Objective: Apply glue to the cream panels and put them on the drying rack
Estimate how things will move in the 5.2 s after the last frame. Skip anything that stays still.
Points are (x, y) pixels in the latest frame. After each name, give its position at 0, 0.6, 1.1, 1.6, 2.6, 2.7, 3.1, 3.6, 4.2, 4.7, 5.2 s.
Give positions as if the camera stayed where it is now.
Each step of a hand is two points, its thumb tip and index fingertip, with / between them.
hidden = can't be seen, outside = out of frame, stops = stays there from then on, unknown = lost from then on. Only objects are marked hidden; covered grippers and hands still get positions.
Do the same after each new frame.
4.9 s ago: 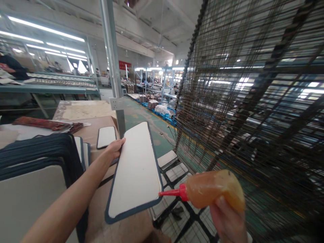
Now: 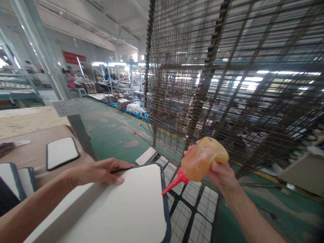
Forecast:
glue squeeze bottle with red nozzle: (201, 159) (205, 164) (208, 165) (213, 171) (188, 172) (184, 172) (173, 174) (167, 176) (165, 181) (160, 190) (147, 210)
cream panel with navy trim: (114, 211) (110, 207) (110, 203) (115, 192) (105, 199) (103, 199) (97, 202) (96, 202) (95, 201) (102, 194) (102, 184)
left hand: (128, 183)/(145, 178) (127, 176)/(143, 174) (127, 173)/(143, 168) (126, 169)/(140, 158) (111, 171)/(125, 161) (110, 170)/(124, 160) (106, 167)/(120, 158) (107, 160)/(119, 156) (108, 157)/(116, 155) (111, 151)/(118, 151) (108, 148)/(110, 148)
right hand: (212, 162)/(201, 141) (216, 166)/(200, 145) (221, 167)/(205, 145) (222, 174)/(222, 156) (191, 176)/(199, 156) (187, 176)/(195, 156) (177, 178)/(184, 157) (170, 179)/(177, 155) (169, 187)/(176, 160) (166, 198)/(171, 168) (154, 213)/(160, 177)

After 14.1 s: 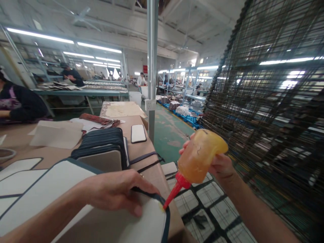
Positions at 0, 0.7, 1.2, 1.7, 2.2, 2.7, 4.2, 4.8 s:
glue squeeze bottle with red nozzle: (199, 157) (200, 162) (198, 167) (200, 169) (203, 167) (205, 163) (192, 164) (208, 173)
cream panel with navy trim: (122, 226) (114, 218) (108, 217) (108, 212) (109, 203) (124, 186) (123, 185) (132, 181)
left hand: (144, 219)/(163, 204) (135, 200)/(150, 184) (136, 185)/(148, 182) (136, 176)/(148, 171) (131, 163)/(141, 155) (134, 157)/(138, 149) (132, 143)/(131, 142) (144, 136)/(143, 135)
right hand: (210, 159)/(194, 137) (210, 166)/(198, 145) (207, 168)/(191, 154) (209, 171)/(192, 154) (212, 171)/(199, 152) (211, 166)/(215, 147) (200, 169)/(198, 151) (219, 178)/(214, 157)

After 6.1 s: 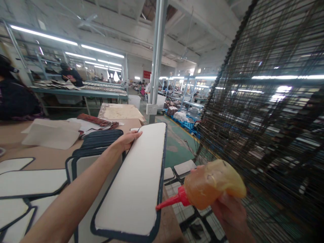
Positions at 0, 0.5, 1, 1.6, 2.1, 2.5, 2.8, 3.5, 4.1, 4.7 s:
glue squeeze bottle with red nozzle: (211, 184) (214, 186) (226, 192) (225, 200) (223, 183) (211, 168) (213, 169) (211, 172) (206, 170) (244, 156)
cream panel with navy trim: (138, 179) (139, 174) (146, 167) (152, 160) (161, 162) (169, 165) (171, 167) (179, 168) (179, 166) (179, 185)
right hand: (222, 191)/(210, 171) (224, 191)/(213, 169) (231, 197)/(236, 180) (226, 205)/(239, 195) (229, 185)/(225, 180) (220, 166)/(214, 164) (222, 167)/(216, 166) (218, 170)/(213, 170) (212, 168)/(207, 167) (259, 151)/(250, 147)

